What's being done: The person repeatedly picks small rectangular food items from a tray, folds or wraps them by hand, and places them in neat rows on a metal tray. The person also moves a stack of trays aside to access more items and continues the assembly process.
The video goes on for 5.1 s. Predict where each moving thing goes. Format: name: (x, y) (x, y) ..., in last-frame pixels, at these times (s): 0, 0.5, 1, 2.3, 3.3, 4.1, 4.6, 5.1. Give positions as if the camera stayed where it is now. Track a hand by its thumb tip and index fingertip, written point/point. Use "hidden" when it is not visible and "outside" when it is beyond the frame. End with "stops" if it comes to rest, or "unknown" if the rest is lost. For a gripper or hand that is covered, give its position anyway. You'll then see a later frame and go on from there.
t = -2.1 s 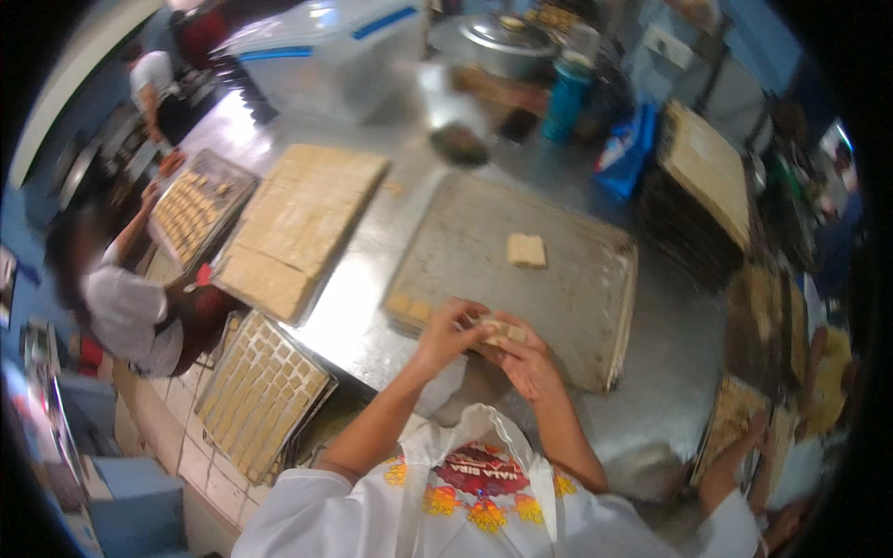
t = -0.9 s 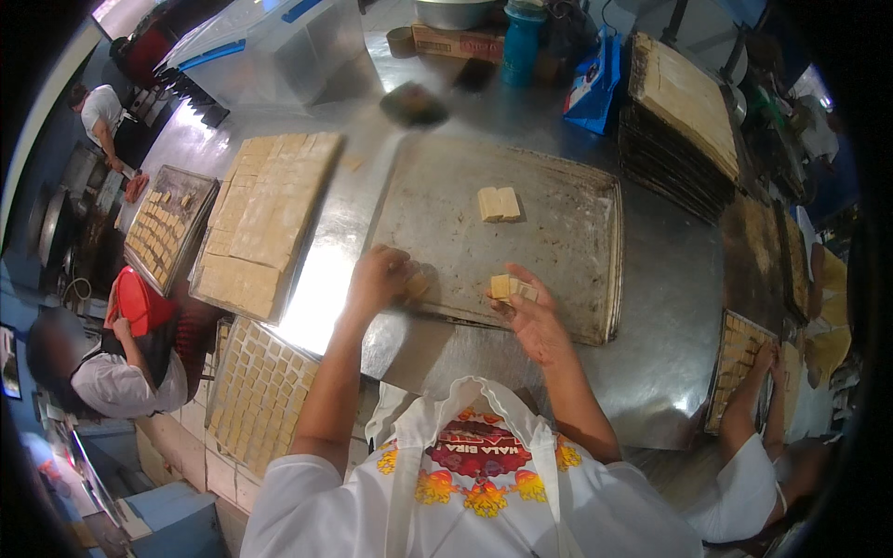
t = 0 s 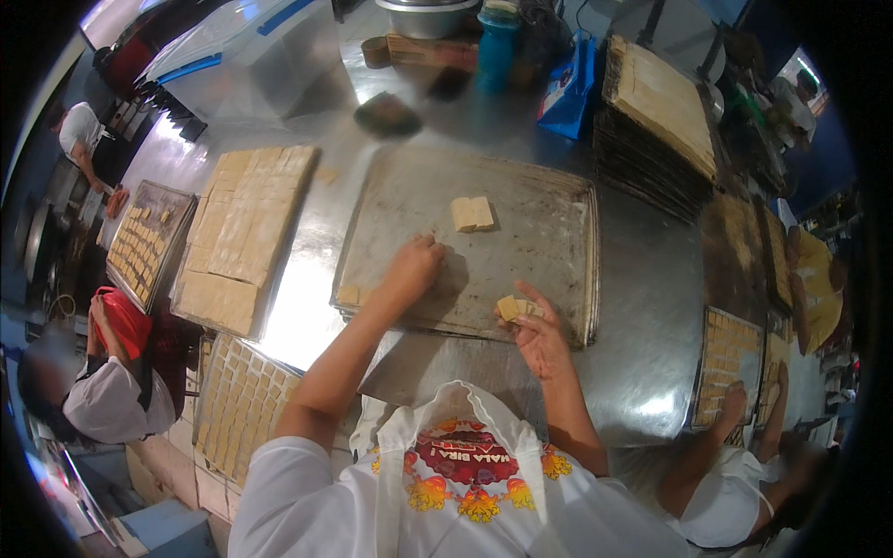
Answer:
handful of dough squares: (518, 308) (445, 304) (431, 301) (474, 303) (497, 319) (520, 317) (530, 321) (543, 319)
flat dough square: hidden hidden (394, 300) hidden hidden hidden hidden (440, 310)
left hand: (437, 263)/(437, 257) (357, 257)/(359, 250) (372, 299)/(372, 295) (453, 305)/(451, 287) (460, 306)/(463, 296) (477, 309)/(481, 298) (481, 321)/(489, 305) (526, 322)/(524, 313)
right hand: (517, 319)/(517, 285) (445, 314)/(432, 284) (439, 305)/(433, 288) (463, 311)/(464, 291) (493, 321)/(493, 311) (509, 313)/(512, 305) (521, 315)/(518, 299) (540, 328)/(542, 304)

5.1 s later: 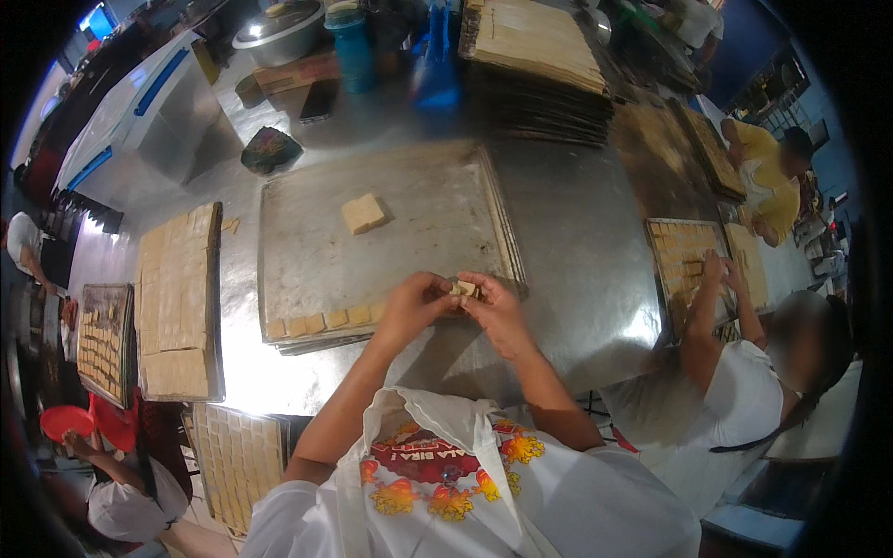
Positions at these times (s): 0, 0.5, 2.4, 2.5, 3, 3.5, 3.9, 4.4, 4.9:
handful of dough squares: (465, 290) (483, 299) (567, 277) (573, 277) (539, 266) (581, 270) (551, 267) (543, 273) (552, 269)
flat dough square: hidden hidden hidden (516, 285) (514, 295) (512, 306) stops
left hand: (448, 298)/(444, 290) (453, 301)/(453, 290) (488, 276)/(483, 266) (490, 280)/(487, 272) (487, 269)/(487, 263) (466, 292)/(467, 283) (493, 289)/(485, 279) (460, 264)/(460, 256) (468, 270)/(466, 261)
right hand: (464, 299)/(460, 276) (462, 310)/(461, 284) (534, 285)/(532, 280) (546, 288)/(543, 283) (512, 278)/(509, 267) (540, 294)/(538, 274) (506, 290)/(499, 279) (515, 288)/(512, 279) (530, 290)/(529, 277)

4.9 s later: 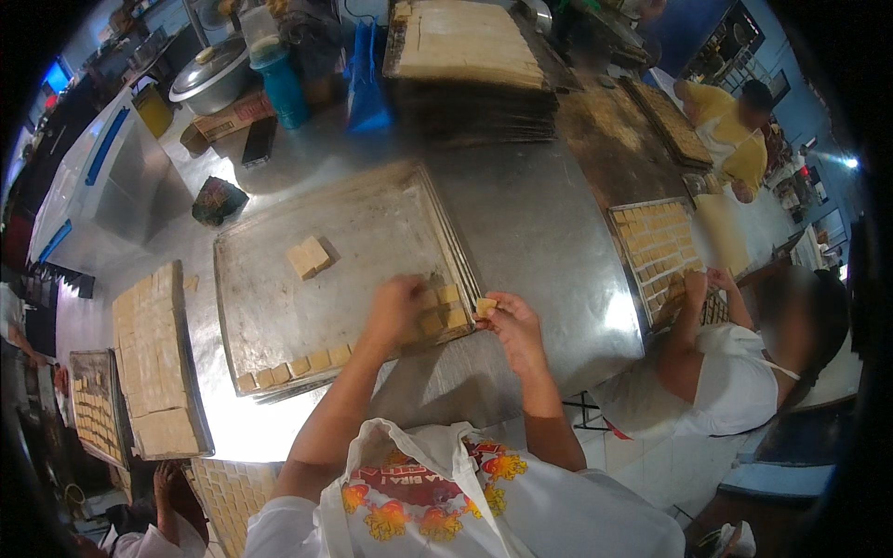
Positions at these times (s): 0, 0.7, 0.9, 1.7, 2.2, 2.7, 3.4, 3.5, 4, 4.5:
stack of metal baking trays: (342, 276) (342, 276) (342, 276) (342, 276) (354, 293) stops
handful of dough squares: (486, 307) (425, 326) (417, 329) (384, 367) (384, 367) hidden hidden hidden hidden hidden
small stack of dough slices: (301, 261) (301, 261) (301, 261) (301, 261) (301, 261) (323, 283) (290, 302) (285, 309) (349, 320) (403, 337)
small stack of dough slices: (315, 252) (315, 252) (315, 252) (315, 252) (315, 252) (336, 273) (328, 272) (324, 271) (330, 276) (330, 276)
left hand: (423, 296)/(421, 287) (400, 304)/(398, 297) (402, 303)/(400, 296) (230, 329)/(227, 326) (254, 352)/(252, 356) (340, 284)/(320, 268) (316, 297)/(302, 290) (310, 302)/(299, 293) (363, 314)/(358, 298) (371, 326)/(368, 312)
right hand: (489, 308)/(487, 294) (437, 333)/(431, 314) (437, 334)/(432, 314) (467, 257)/(470, 237) (487, 270)/(486, 250) (369, 307)/(348, 273) (367, 303)/(334, 275) (361, 301)/(331, 273) (372, 319)/(368, 298) (405, 324)/(394, 306)

